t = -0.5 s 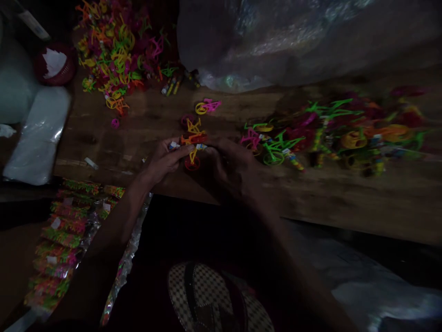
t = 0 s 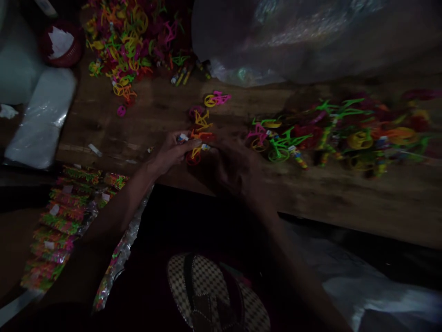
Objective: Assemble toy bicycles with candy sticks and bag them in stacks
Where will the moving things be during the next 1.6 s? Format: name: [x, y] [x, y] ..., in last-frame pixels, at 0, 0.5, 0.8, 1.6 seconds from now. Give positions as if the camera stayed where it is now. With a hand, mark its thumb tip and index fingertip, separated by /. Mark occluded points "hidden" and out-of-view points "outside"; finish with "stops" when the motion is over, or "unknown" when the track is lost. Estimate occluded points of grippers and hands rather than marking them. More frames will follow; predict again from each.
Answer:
yellow toy bicycle with red wheels: [197, 152] [200, 152] [205, 142] [319, 104]
candy stick with white cap: [206, 148] [208, 147] [213, 142] [322, 128]
handful of white-capped candy sticks: [183, 138] [184, 138] [169, 130] [122, 146]
left hand: [212, 142]/[199, 145] [216, 139]/[201, 147] [194, 118]/[188, 141] [134, 134]/[135, 136]
right hand: [209, 155]/[197, 148] [212, 159]/[202, 148] [219, 153]/[209, 145] unknown

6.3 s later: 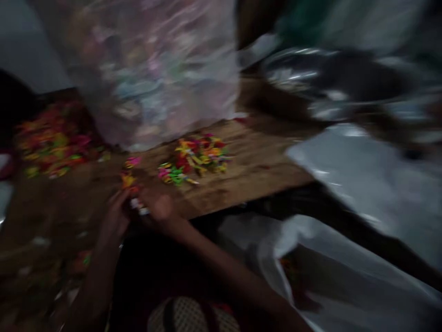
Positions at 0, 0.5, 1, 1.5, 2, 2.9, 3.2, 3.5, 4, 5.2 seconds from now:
orange toy bicycle with yellow wheel: hidden hidden [143, 199] [146, 202] [150, 206] [156, 206] [157, 201] [156, 195] [192, 158] hidden
handful of white-capped candy sticks: [139, 207] [164, 195] [165, 198] [166, 200] [170, 202] [174, 205] [179, 198] [174, 197] [205, 165] [150, 192]
right hand: [134, 208]/[130, 201] [154, 197]/[154, 201] [152, 199]/[152, 203] [151, 202]/[147, 203] [157, 207]/[158, 208] [169, 209]/[172, 212] [169, 202]/[167, 204] [168, 199]/[160, 194] [200, 170]/[193, 158] [145, 197]/[144, 197]

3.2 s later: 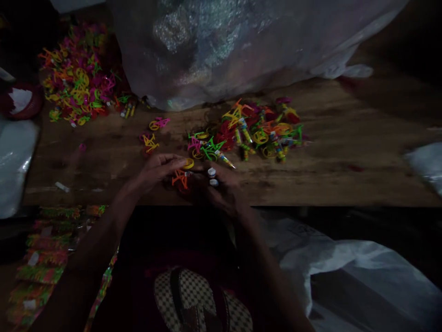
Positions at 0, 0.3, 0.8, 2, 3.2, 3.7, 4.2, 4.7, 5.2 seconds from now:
orange toy bicycle with yellow wheel: [183, 173] [183, 166] [250, 123] hidden hidden hidden hidden hidden hidden
yellow toy bicycle with pink wheel: [149, 143] [149, 143] hidden [148, 143] [172, 159] [175, 164] [181, 166] [216, 134] hidden
handful of white-capped candy sticks: [213, 177] [207, 173] [269, 139] [176, 160] [202, 166] [202, 170] [205, 170] [226, 160] [201, 161]
left hand: [191, 165]/[188, 165] [191, 161]/[186, 155] [167, 134]/[162, 132] [148, 149]/[145, 137] [174, 164]/[177, 165] [180, 168]/[180, 168] [186, 166]/[183, 167] [152, 140]/[154, 145] [130, 113]/[117, 106]
right hand: [199, 178]/[194, 180] [197, 174]/[188, 166] [257, 144]/[252, 124] [168, 165]/[167, 164] [179, 167]/[180, 164] [186, 169]/[184, 170] [188, 168]/[186, 169] [215, 155]/[212, 150] [192, 161]/[185, 150]

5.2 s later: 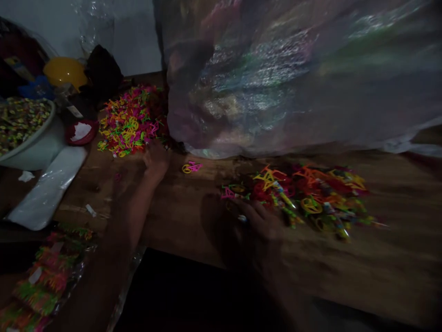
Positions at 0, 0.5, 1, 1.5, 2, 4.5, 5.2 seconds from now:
handful of white-capped candy sticks: [242, 218] [233, 223] [224, 216] [255, 219] [225, 232] [210, 213] [203, 208]
small bunch of candy sticks: [162, 148] [158, 147] [200, 198] [203, 203] [201, 200] hidden hidden
left hand: [168, 150]/[158, 142] [157, 153]/[160, 148] [209, 207]/[208, 213] [218, 214]/[211, 215] [216, 208]/[217, 212] [190, 189]/[186, 194] [197, 188]/[198, 177]
right hand: [231, 214]/[224, 200] [227, 218]/[220, 202] [203, 202]/[195, 199] [225, 204]/[227, 212] [211, 220]/[208, 209] [195, 209]/[196, 214] [186, 207]/[185, 212]

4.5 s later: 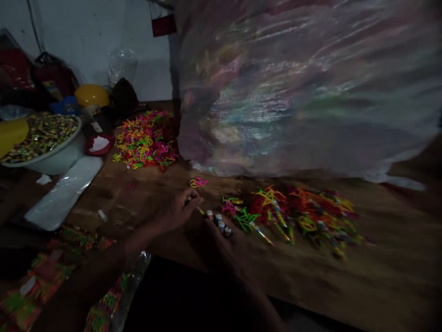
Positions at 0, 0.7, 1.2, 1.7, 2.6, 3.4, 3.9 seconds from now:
yellow toy bicycle with green wheels: hidden hidden hidden [144, 146] [198, 210] [210, 210] [212, 210]
handful of white-capped candy sticks: [220, 223] [213, 219] [226, 223] [223, 227] [237, 227] [248, 226] [254, 222]
left hand: [202, 200]/[198, 205] [208, 200]/[208, 191] [149, 152]/[144, 144] [147, 154]/[147, 154] [213, 227]/[214, 214] [224, 219]/[221, 221] [225, 219]/[216, 219]
right hand: [207, 218]/[207, 224] [198, 216]/[195, 222] [214, 221]/[211, 217] [211, 225]/[208, 219] [221, 225]/[220, 222] [232, 222]/[233, 222] [237, 217]/[239, 219]

